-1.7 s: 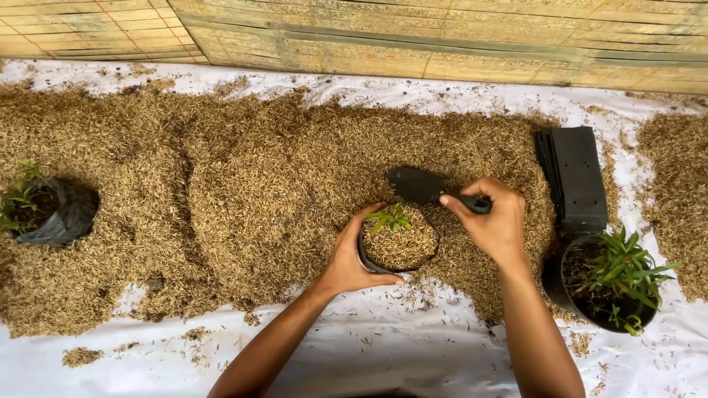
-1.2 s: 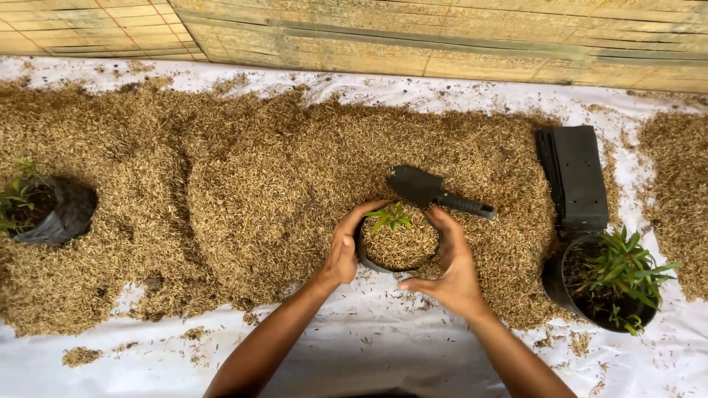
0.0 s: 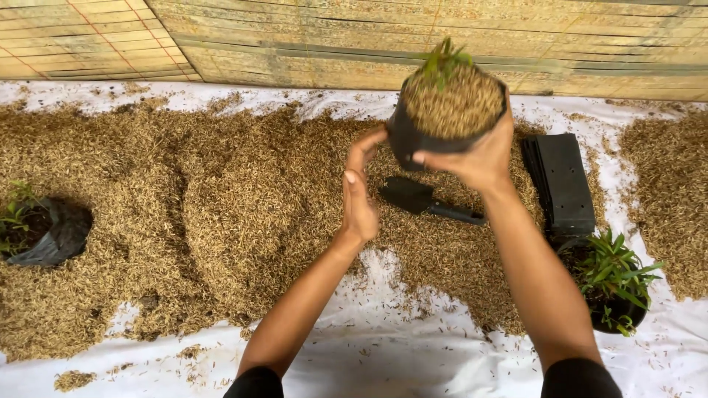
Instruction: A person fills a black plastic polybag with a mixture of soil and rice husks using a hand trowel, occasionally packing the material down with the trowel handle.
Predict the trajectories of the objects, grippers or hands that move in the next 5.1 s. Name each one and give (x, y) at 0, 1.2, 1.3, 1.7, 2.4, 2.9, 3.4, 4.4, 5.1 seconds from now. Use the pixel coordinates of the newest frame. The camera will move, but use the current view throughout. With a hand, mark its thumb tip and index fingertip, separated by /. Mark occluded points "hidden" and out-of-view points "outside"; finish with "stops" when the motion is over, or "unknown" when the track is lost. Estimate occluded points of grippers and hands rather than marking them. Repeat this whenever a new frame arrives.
black hand trowel: (429, 202) (429, 202) (429, 202) (429, 202) (429, 202) (429, 202) (431, 202) (436, 200) (386, 291)
black polybag filled with husks and a small seedling: (448, 113) (428, 82) (430, 82) (438, 83) stops
black plastic polybag without a plant: (565, 182) (565, 182) (565, 182) (565, 182) (559, 192) (568, 182) (424, 200) (385, 189) (313, 166)
left hand: (347, 170)/(389, 129) (352, 189)/(394, 167) (354, 190)/(397, 169) (362, 198)/(396, 173) (371, 203)/(402, 184) (372, 205)/(402, 184) (444, 225)/(417, 165) (397, 202)/(382, 174) (320, 180)/(293, 144)
right hand: (411, 152)/(466, 78) (405, 110)/(449, 62) (456, 62)/(456, 60) (435, 109)/(492, 42) (530, 191)/(560, 188) (562, 173)/(582, 188) (450, 219)/(448, 220) (450, 200)/(452, 192) (412, 296)/(412, 291)

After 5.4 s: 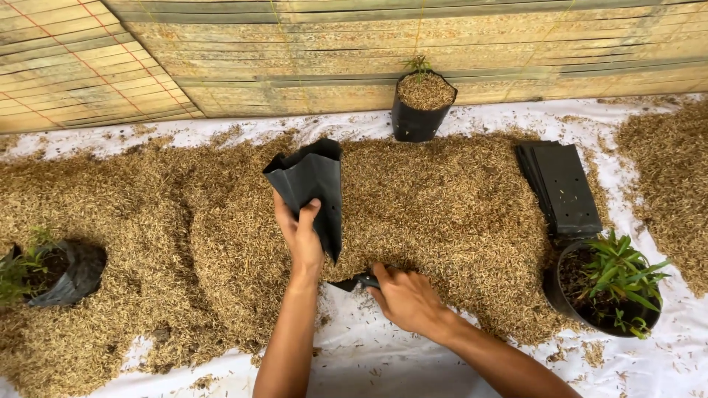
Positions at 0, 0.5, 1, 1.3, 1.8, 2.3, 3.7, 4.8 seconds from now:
black hand trowel: (363, 281) (380, 270) (424, 252) (463, 309) (463, 267) (425, 293) (394, 262) (420, 238)
left hand: (318, 206)/(288, 173) (318, 203)/(278, 170) (327, 203)/(294, 165) (321, 211)/(294, 170) (330, 207)/(308, 170) (329, 208)/(308, 172) (323, 215)/(291, 174) (328, 211)/(304, 174)
right hand: (375, 283)/(379, 269) (391, 277)/(394, 276) (446, 267)/(438, 268) (479, 311)/(488, 316) (479, 268)/(479, 273) (453, 291)/(442, 290) (404, 271)/(418, 262) (430, 251)/(437, 251)

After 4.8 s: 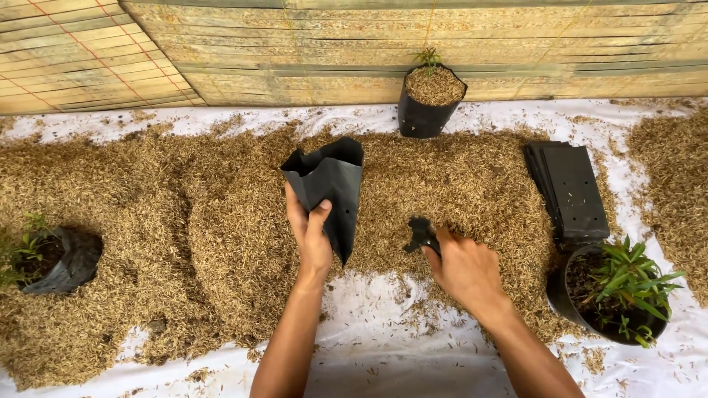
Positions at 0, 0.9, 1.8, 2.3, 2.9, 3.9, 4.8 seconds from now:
black hand trowel: (425, 237) (405, 264) (407, 225) (401, 213) (468, 208) (457, 237) (405, 236)
black plastic polybag without a plant: (330, 192) (323, 192) (339, 207) (342, 212) (370, 217) (398, 254) (401, 258)
left hand: (332, 207)/(309, 168) (324, 210)/(293, 167) (343, 214)/(332, 169) (350, 225)/(329, 172) (368, 225)/(358, 184) (402, 258)/(399, 214) (382, 256)/(394, 223)
right hand: (435, 250)/(442, 250) (412, 272)/(418, 273) (414, 234)/(423, 231) (408, 220)/(412, 219) (480, 212)/(484, 203) (465, 245)/(477, 236) (406, 247)/(387, 232)

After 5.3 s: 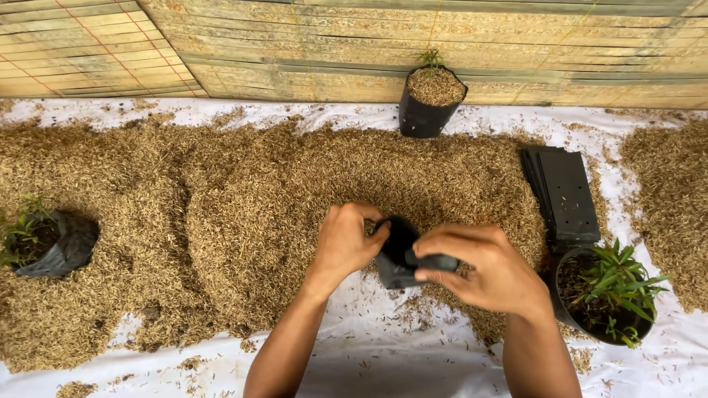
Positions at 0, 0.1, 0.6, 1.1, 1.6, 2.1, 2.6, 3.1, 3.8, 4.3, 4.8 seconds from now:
black hand trowel: (418, 260) (417, 278) (404, 240) (407, 250) (411, 250) (397, 247) (401, 235) (401, 240) (400, 226) (407, 229) (401, 239)
black plastic polybag without a plant: (399, 253) (401, 268) (381, 261) (391, 253) (395, 246) (388, 256) (383, 251) (383, 255) (387, 252) (390, 253) (395, 248)
left hand: (384, 229)/(383, 228) (379, 230)/(381, 225) (380, 234)/(382, 226) (373, 221)/(374, 223) (382, 218)/(388, 214) (380, 220)/(390, 217) (376, 221)/(380, 215) (360, 232)/(367, 214) (362, 226)/(369, 210) (379, 225)/(371, 217) (380, 273)/(387, 268)
right hand: (430, 269)/(415, 257) (431, 285)/(413, 271) (417, 249)/(402, 240) (415, 258)/(402, 248) (423, 257)/(408, 252) (407, 255)/(394, 251) (405, 243)/(394, 235) (406, 249)/(393, 239) (404, 237)/(388, 220) (402, 240)/(394, 228) (400, 248)/(391, 234)

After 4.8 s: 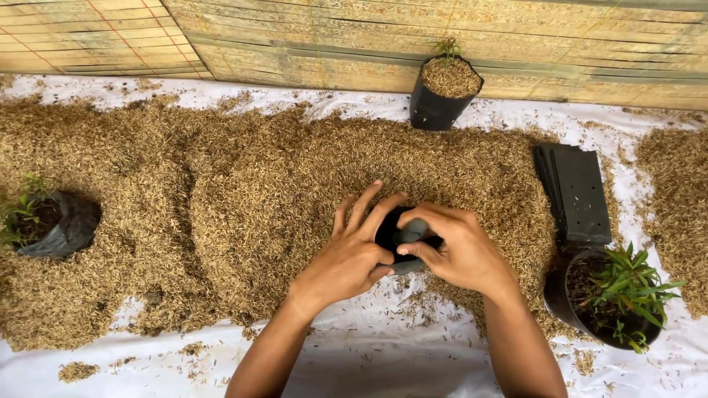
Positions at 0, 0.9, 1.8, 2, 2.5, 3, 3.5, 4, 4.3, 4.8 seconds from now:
black hand trowel: (409, 233) (409, 234) (409, 231) (408, 230) (403, 241) (402, 248) (411, 240) (406, 232) (403, 229) (398, 244)
left hand: (386, 267)/(394, 262) (344, 193)/(391, 199) (351, 202)/(403, 205) (353, 199)/(404, 207) (354, 200)/(407, 208) (357, 202)/(408, 209) (356, 202)/(406, 209) (356, 201)/(408, 209) (356, 202)/(406, 209) (350, 200)/(406, 205)
right hand: (408, 243)/(400, 228) (421, 238)/(399, 226) (422, 237)/(398, 227) (419, 236)/(397, 225) (416, 245)/(394, 235) (416, 251)/(395, 241) (427, 245)/(404, 236) (420, 236)/(398, 227) (416, 232)/(392, 223) (410, 247)/(388, 238)

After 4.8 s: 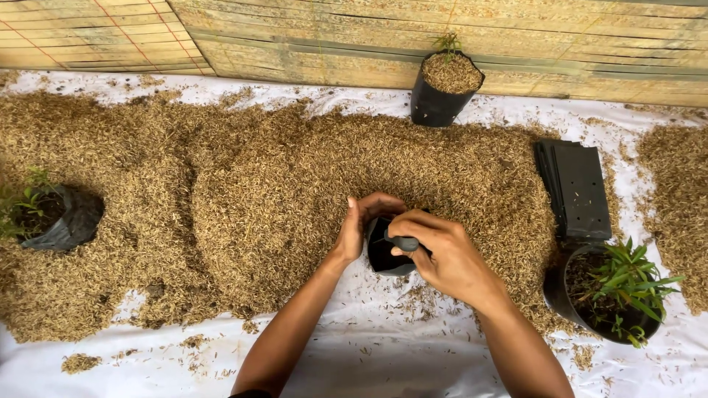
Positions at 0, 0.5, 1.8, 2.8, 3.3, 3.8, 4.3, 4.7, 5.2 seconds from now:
black hand trowel: (397, 240) (415, 230) (401, 235) (411, 229) (413, 237) (442, 224) (472, 178) (449, 175) (450, 187)
black plastic polybag without a plant: (393, 245) (396, 244) (392, 243) (392, 239) (391, 241) (399, 243) (400, 242) (400, 242) (406, 239)
left hand: (350, 196)/(406, 201) (352, 195)/(406, 203) (348, 195)/(405, 201) (349, 195)/(407, 203) (354, 196)/(411, 203) (351, 190)/(400, 200) (366, 188)/(380, 191) (366, 189)/(381, 192) (410, 259)/(397, 263)
right hand: (409, 243)/(387, 234) (431, 233)/(406, 222) (411, 238)/(388, 229) (424, 232)/(402, 221) (430, 243)/(402, 232) (455, 228)/(449, 210) (485, 187)/(489, 176) (460, 186)/(461, 178) (469, 198)/(468, 188)

